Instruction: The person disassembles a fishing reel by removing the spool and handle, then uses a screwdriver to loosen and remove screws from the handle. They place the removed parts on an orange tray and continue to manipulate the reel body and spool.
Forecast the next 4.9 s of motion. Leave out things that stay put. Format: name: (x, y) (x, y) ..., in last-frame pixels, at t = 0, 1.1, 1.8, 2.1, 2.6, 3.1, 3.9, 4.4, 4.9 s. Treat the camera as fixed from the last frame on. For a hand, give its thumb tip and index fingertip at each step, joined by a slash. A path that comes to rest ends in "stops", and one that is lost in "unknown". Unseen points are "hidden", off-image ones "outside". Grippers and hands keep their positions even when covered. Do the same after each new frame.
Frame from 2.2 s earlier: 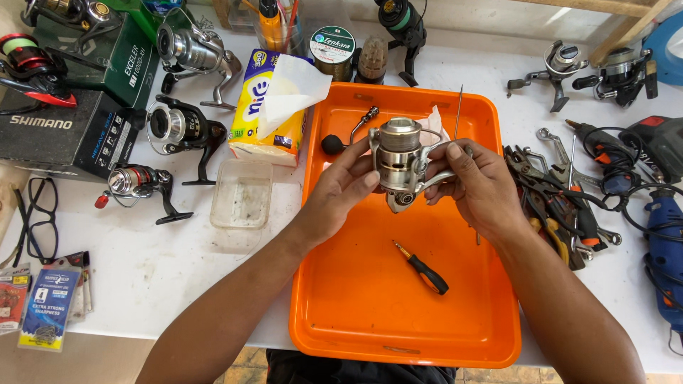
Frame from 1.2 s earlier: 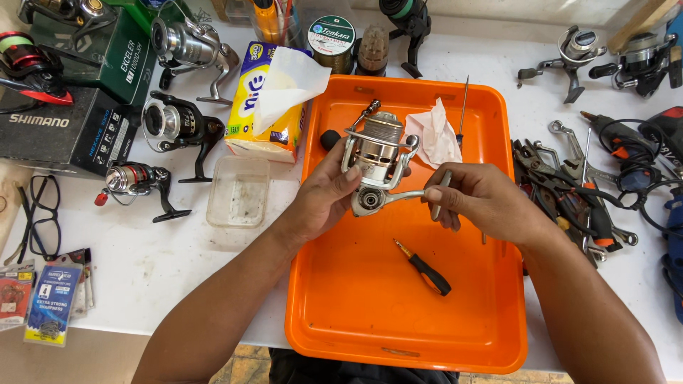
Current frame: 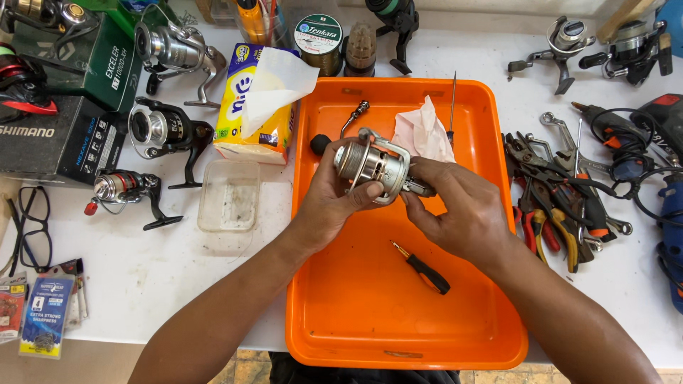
silver spinning reel body: (392, 175) (392, 168) (398, 173) (390, 169) (394, 172) (392, 213) (361, 173) (367, 201) (365, 205)
silver reel spool: (357, 162) (360, 151) (363, 151) (351, 154) (354, 161) (377, 183) (372, 142) (400, 189) (398, 205)
round drag knob: (340, 158) (344, 143) (346, 142) (335, 148) (338, 156) (374, 168) (377, 125) (415, 183) (414, 204)
left hand: (380, 183)/(366, 142) (372, 179)/(352, 114) (374, 189)/(356, 118) (372, 186)/(353, 116) (375, 192)/(363, 133) (377, 230)/(376, 151) (389, 209)/(364, 132) (391, 226)/(384, 167) (390, 229)/(387, 186)
right hand: (404, 190)/(412, 171) (404, 193)/(423, 160) (423, 173)/(407, 168) (398, 204)/(402, 176) (424, 169)/(418, 162) (420, 182)/(407, 153) (405, 217)/(419, 201) (437, 192)/(437, 187) (427, 213)/(421, 201)

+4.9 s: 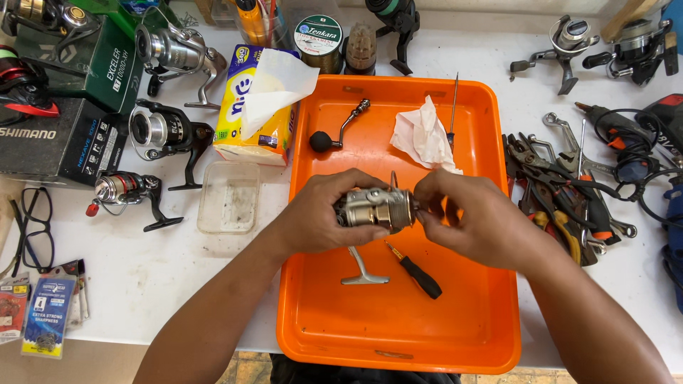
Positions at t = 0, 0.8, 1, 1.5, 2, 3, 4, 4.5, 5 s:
silver spinning reel body: (363, 209) (354, 195) (354, 199) (363, 210) (354, 201) (361, 205) (358, 203) stops
silver reel spool: (396, 209) (386, 191) (389, 195) (397, 205) (389, 198) stops
round drag knob: (413, 208) (402, 189) (407, 192) (415, 204) (406, 196) (412, 200) (409, 198) stops
left hand: (388, 234)/(385, 190) (374, 217)/(373, 178) (378, 219)/(374, 172) (385, 229)/(381, 185) (377, 222)/(377, 177) (380, 224)/(383, 182) (378, 224)/(381, 177) stops
right hand: (426, 217)/(420, 205) (416, 188)/(406, 186) (418, 188)/(414, 200) (427, 209)/(422, 211) (417, 196)/(411, 199) (416, 203)/(413, 192) (418, 202)/(413, 193) (416, 209)/(411, 198) (417, 202)/(413, 190)

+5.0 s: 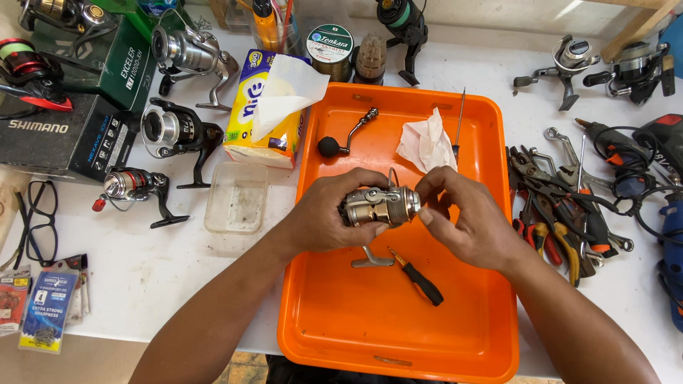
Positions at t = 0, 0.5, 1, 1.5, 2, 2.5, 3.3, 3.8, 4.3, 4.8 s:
silver spinning reel body: (364, 207) (365, 205) (368, 211) (363, 203) (368, 209) (379, 220) (361, 215) (365, 218) stops
round drag knob: (415, 202) (416, 201) (419, 209) (414, 198) (418, 208) (424, 213) (413, 210) (415, 216) stops
left hand: (384, 228)/(388, 185) (386, 227)/(388, 183) (386, 234)/(393, 188) (386, 224)/(387, 182) (388, 229)/(391, 186) (393, 236)/(403, 198) (381, 211)/(392, 190) (382, 213)/(394, 199) (388, 227)/(396, 194) (386, 228)/(397, 193)
right hand: (424, 209)/(420, 196) (425, 207)/(423, 202) (433, 204)/(424, 196) (428, 199)/(417, 207) (427, 205)/(417, 220) (427, 202)/(426, 224) (426, 205)/(424, 198) (431, 212)/(419, 220) (424, 223)/(421, 212) (426, 221)/(423, 210)

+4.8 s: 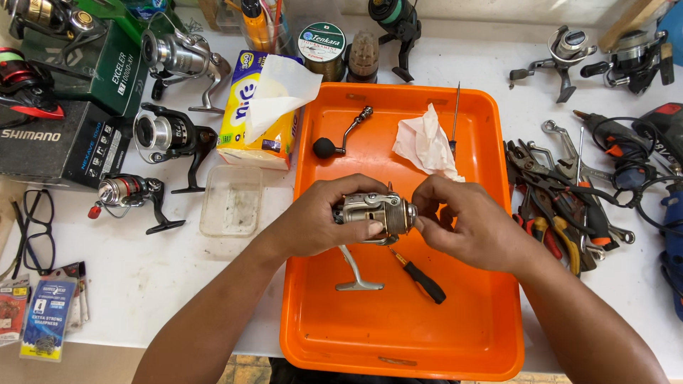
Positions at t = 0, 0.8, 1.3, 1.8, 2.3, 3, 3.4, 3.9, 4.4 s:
silver spinning reel body: (362, 217) (357, 212) (361, 213) (363, 215) (363, 213) (365, 211) (351, 200) (346, 221) (355, 261)
silver reel spool: (396, 215) (390, 210) (394, 211) (397, 215) (396, 212) (397, 207) (383, 197) (370, 222) (384, 280)
round drag knob: (412, 215) (406, 210) (409, 211) (413, 215) (412, 211) (412, 207) (444, 187) (431, 224) (417, 209)
left hand: (380, 229)/(391, 193) (375, 219)/(385, 189) (378, 223)/(386, 190) (381, 229)/(390, 194) (381, 229)/(387, 191) (382, 225)/(387, 191) (365, 211)/(372, 179) (349, 197)/(378, 193) (370, 260)/(406, 187)
right hand: (422, 220)/(418, 209) (415, 208)/(409, 210) (417, 214)/(416, 213) (424, 223)/(420, 214) (421, 215)/(418, 211) (411, 199)/(411, 221) (455, 184)/(452, 196) (440, 221)/(425, 235) (428, 209)/(415, 221)

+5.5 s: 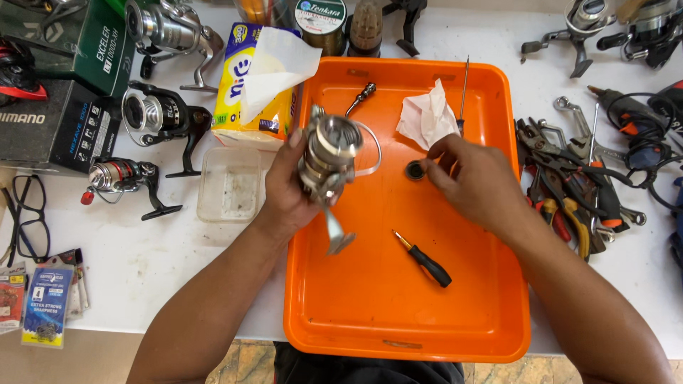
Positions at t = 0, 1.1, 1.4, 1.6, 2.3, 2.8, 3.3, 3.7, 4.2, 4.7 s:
silver spinning reel body: (324, 173) (326, 177) (331, 184) (333, 191) (330, 201) stops
silver reel spool: (333, 144) (338, 150) (337, 162) (343, 174) (338, 190) (340, 189) stops
round drag knob: (415, 171) (415, 172) (415, 172) (417, 177) (386, 101) (378, 92) stops
crumpled white tissue: (427, 117) (476, 108) (464, 116) (464, 123) (466, 126) (447, 142) (502, 113) (485, 100) (465, 136) (465, 136)
long thin screwdriver with translucent handle: (462, 109) (462, 109) (462, 109) (462, 109) (462, 109) (462, 109) (462, 109) (462, 109) (412, 99) (375, 99)
left hand: (299, 133)/(344, 136) (297, 138)/(341, 143) (300, 176)/(345, 151) (311, 192)/(349, 155) (285, 179)/(355, 160) (285, 172)/(358, 161) (294, 174)/(352, 164) (284, 160)/(355, 157) stops
right hand: (428, 168)/(434, 160) (479, 103)/(491, 89) (417, 191)/(412, 155) (425, 190)/(422, 169) (392, 109)/(394, 90) (457, 157)/(469, 113) (528, 132)/(545, 125) (474, 124)/(491, 117) (432, 119)/(444, 115) (405, 99)/(406, 119)

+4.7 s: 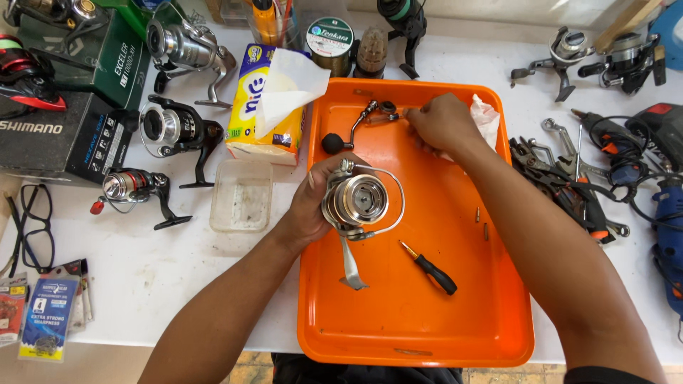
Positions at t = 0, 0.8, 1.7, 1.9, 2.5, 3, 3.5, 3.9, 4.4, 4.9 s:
silver spinning reel body: (349, 208) (351, 207) (363, 208) (371, 201) (362, 215) (365, 216) (368, 215) (374, 213) (380, 211) (382, 218)
silver reel spool: (361, 199) (361, 199) (372, 196) (393, 197) (509, 120) (468, 152) (471, 156) (470, 160) (461, 167) (462, 178)
long thin screwdriver with translucent handle: (393, 117) (401, 116) (485, 235) stops
left hand: (309, 171)/(372, 172) (308, 164)/(373, 171) (338, 187)/(378, 170) (362, 210)/(386, 167) (347, 181)/(379, 182) (348, 183)/(388, 187) (356, 182)/(390, 187) (366, 181)/(395, 191) (376, 180)/(404, 191) (403, 180)/(401, 202)
right hand: (411, 118)/(411, 136) (424, 111)/(419, 109) (437, 222)/(435, 186) (390, 227)/(406, 168) (552, 97)/(506, 116) (490, 114)/(446, 151) (484, 121)/(437, 160) (479, 122)/(436, 161) (470, 126)/(433, 172) (473, 134)/(439, 167)

